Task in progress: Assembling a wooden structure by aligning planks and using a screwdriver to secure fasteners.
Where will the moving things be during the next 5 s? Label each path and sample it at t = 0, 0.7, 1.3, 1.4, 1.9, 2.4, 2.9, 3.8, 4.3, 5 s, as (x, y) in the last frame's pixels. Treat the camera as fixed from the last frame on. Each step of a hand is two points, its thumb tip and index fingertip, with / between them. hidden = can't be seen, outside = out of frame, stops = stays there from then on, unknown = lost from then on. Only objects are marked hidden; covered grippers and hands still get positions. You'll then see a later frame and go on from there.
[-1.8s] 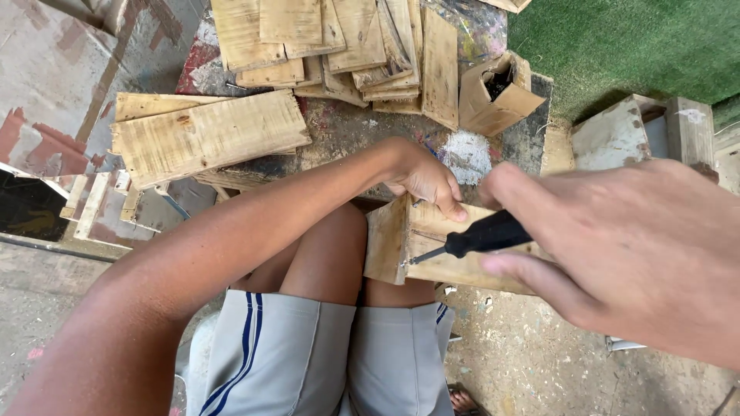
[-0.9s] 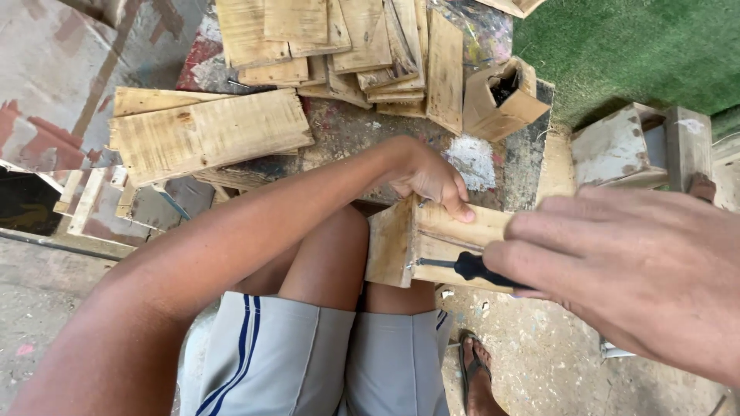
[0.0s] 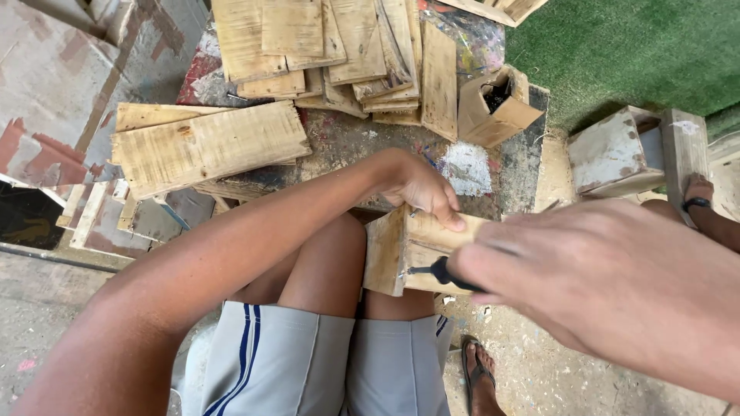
black-handled screwdriver: (453, 272) (457, 268) (474, 266) (481, 254) (467, 247) (468, 259) (479, 254) (485, 259) (515, 247) (550, 239)
long wooden plank with dark crack and screws: (439, 243) (439, 243) (482, 260) (491, 267) (494, 261) (495, 267) (506, 262) (477, 241) (502, 235) (463, 253)
short wooden plank: (385, 252) (384, 252) (384, 255) (385, 253) (385, 252) (385, 255) (392, 256) (386, 253) (401, 251) (400, 254)
left hand: (464, 233)/(461, 220) (465, 231)/(460, 217) (464, 237)/(461, 220) (464, 236)/(462, 219) (465, 228)/(466, 234) (470, 231)/(463, 243) (478, 234)/(475, 211) (471, 220)/(462, 210) (473, 213)/(444, 208) (474, 227)/(472, 228)
right hand: (488, 294)/(503, 289) (498, 307)/(469, 266) (489, 286)/(532, 256) (493, 267)/(517, 241) (513, 266)/(491, 230) (490, 275)/(494, 229) (516, 262)/(499, 231) (505, 268)/(509, 237) (537, 235)/(552, 224) (602, 250)/(573, 261)

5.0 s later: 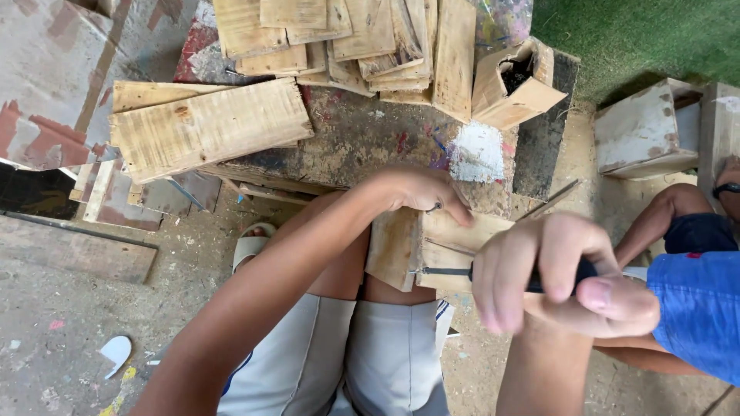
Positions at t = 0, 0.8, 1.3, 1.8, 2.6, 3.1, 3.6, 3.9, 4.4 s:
black-handled screwdriver: (532, 277) (480, 279) (480, 314) (506, 319) (501, 355) (461, 312) (451, 317) (544, 345) (624, 298)
long wooden plank with dark crack and screws: (460, 248) (483, 251) (488, 269) (484, 277) (468, 290) (490, 270) (441, 264) (464, 248) (512, 293)
short wooden plank: (394, 247) (388, 251) (394, 265) (392, 271) (389, 285) (394, 275) (376, 270) stops
left hand: (472, 224)/(472, 222) (468, 224)/(466, 226) (471, 240)/(438, 218) (468, 250)/(446, 226) (454, 258)/(437, 251) (468, 238)/(445, 221) (425, 232)/(460, 208) (427, 218)/(466, 204) (522, 261)/(535, 229)
right hand: (585, 301)/(554, 304) (549, 283)/(500, 276) (497, 343)/(524, 306) (525, 330)/(522, 324) (496, 395)/(516, 331) (501, 295)/(487, 295) (481, 335)/(480, 303) (550, 344)/(549, 328) (596, 292)/(615, 215)

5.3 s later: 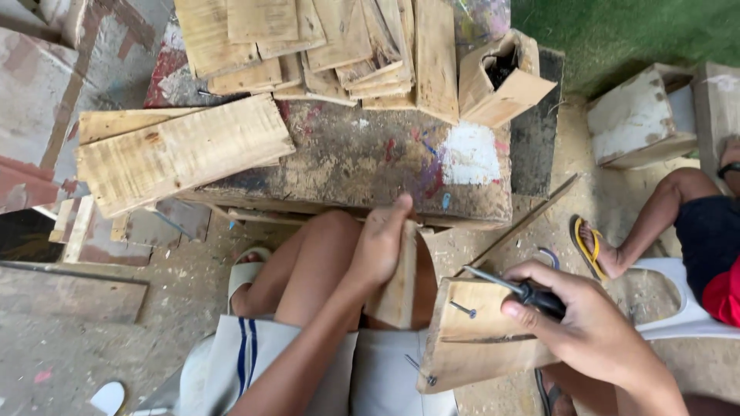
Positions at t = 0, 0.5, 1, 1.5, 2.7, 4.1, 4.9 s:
black-handled screwdriver: (523, 291) (514, 234) (514, 234) (504, 237) (503, 247) (462, 239) (444, 245)
long wooden plank with dark crack and screws: (486, 335) (511, 284) (515, 285) (510, 289) (514, 298) (493, 177) (479, 169)
short wooden plank: (397, 280) (401, 301) (398, 302) (393, 307) (391, 316) (395, 286) (395, 286)
left hand: (407, 197)/(395, 241) (420, 210)/(413, 244) (413, 208)/(406, 241) (423, 212)/(406, 242) (426, 231)/(407, 257) (467, 126)/(443, 147) (435, 139)/(420, 158)
right hand: (505, 306)/(501, 296) (496, 252)/(505, 262) (498, 253)/(496, 256) (492, 255)/(486, 257) (487, 267)/(488, 267) (462, 251)/(468, 236) (445, 255)/(446, 246)

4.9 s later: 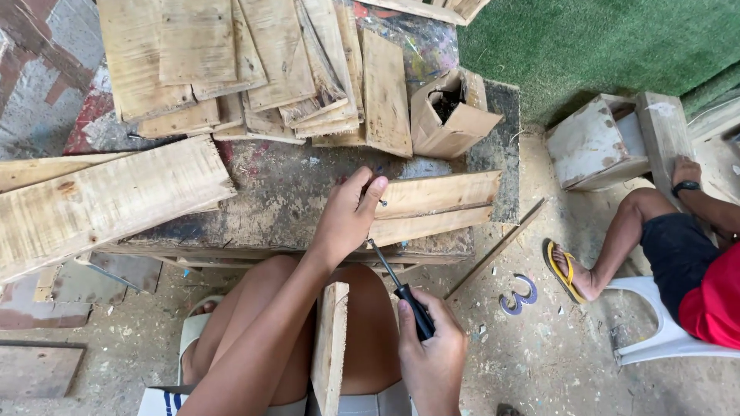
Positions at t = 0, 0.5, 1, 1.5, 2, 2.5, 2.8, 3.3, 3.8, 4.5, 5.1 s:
black-handled screwdriver: (404, 292) (398, 290) (405, 287) (403, 284) (403, 287) (402, 285) (403, 281) (397, 282) (424, 238) (437, 258) (461, 274)
long wooden plank with dark crack and screws: (434, 208) (439, 213) (443, 195) (434, 191) (439, 182) (451, 170) (455, 155) (458, 153) (442, 136) (436, 157) (397, 125)
left hand: (384, 178)/(372, 198) (388, 189)/(374, 207) (386, 196)/(375, 211) (379, 194)/(365, 209) (374, 191)/(361, 208) (379, 193)/(369, 208) (375, 191)/(367, 206) (374, 191)/(367, 205) (349, 188)/(361, 195) (359, 197)/(387, 222) (388, 208)/(379, 168)
right hand: (404, 304)/(406, 292) (406, 299)/(405, 296) (432, 304)/(416, 319) (449, 303)/(421, 293) (416, 309)/(445, 299) (441, 300)/(416, 298) (414, 305)/(427, 296) (406, 296)/(400, 287) (392, 246)/(395, 238) (404, 244)/(402, 247) (460, 292)/(453, 281)

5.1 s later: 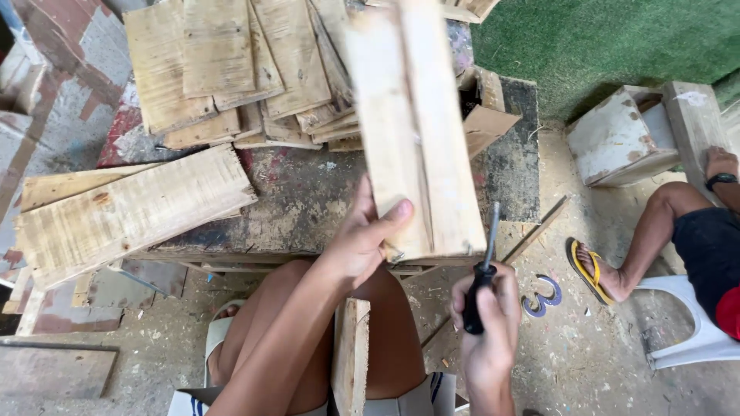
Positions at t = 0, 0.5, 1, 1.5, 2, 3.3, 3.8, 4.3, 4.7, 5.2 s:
long wooden plank with dark crack and screws: (414, 127) (293, 107) (286, 107) (279, 108) (269, 142) (267, 138) (295, 224) (299, 257) (297, 263) (295, 278)
left hand: (407, 210)/(397, 170) (384, 199)/(375, 168) (388, 201)/(382, 178) (392, 204)/(371, 230) (399, 215)/(398, 227) (400, 216)/(386, 229) (394, 232)/(400, 206) (383, 271)/(401, 206) (357, 293)/(402, 209) (390, 259)/(405, 217)
right hand: (483, 293)/(475, 282) (473, 297)/(488, 273) (473, 293)/(483, 274) (475, 293)/(485, 274) (491, 298)/(476, 293) (484, 296)/(478, 279) (495, 290)/(464, 282) (499, 298)/(488, 280) (490, 301)/(485, 279) (499, 301)/(499, 279)

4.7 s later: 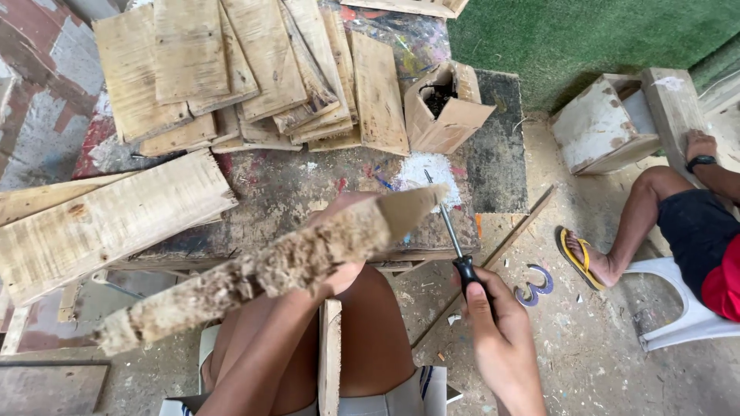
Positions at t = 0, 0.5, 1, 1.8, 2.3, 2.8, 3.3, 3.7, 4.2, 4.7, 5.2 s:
black-handled screwdriver: (462, 263) (476, 263) (468, 264) (487, 242) (478, 238) (480, 240) (485, 239) (486, 239) (477, 241) (468, 265) (466, 273)
long wooden plank with dark crack and screws: (272, 263) (275, 279) (257, 295) (226, 225) (222, 250) (209, 250) (221, 249) (207, 260) (242, 291) (328, 300) (318, 304)
left hand: (333, 289)/(377, 204) (370, 255)/(384, 212) (375, 247)/(380, 208) (372, 225)/(376, 204) (368, 220)/(369, 196) (370, 222)/(370, 199) (371, 223)/(373, 203) (369, 222)/(374, 202) (372, 224)/(351, 209) (334, 295)/(369, 235) (336, 284)/(367, 240)
right hand: (471, 290)/(466, 269) (479, 290)/(479, 268) (480, 299)/(481, 264) (535, 277)/(537, 268) (520, 272)/(531, 263) (501, 270)/(542, 262) (498, 269)/(565, 272) (493, 270)/(564, 272) (487, 268)/(525, 255) (480, 292)/(463, 267) (478, 301)/(449, 280)

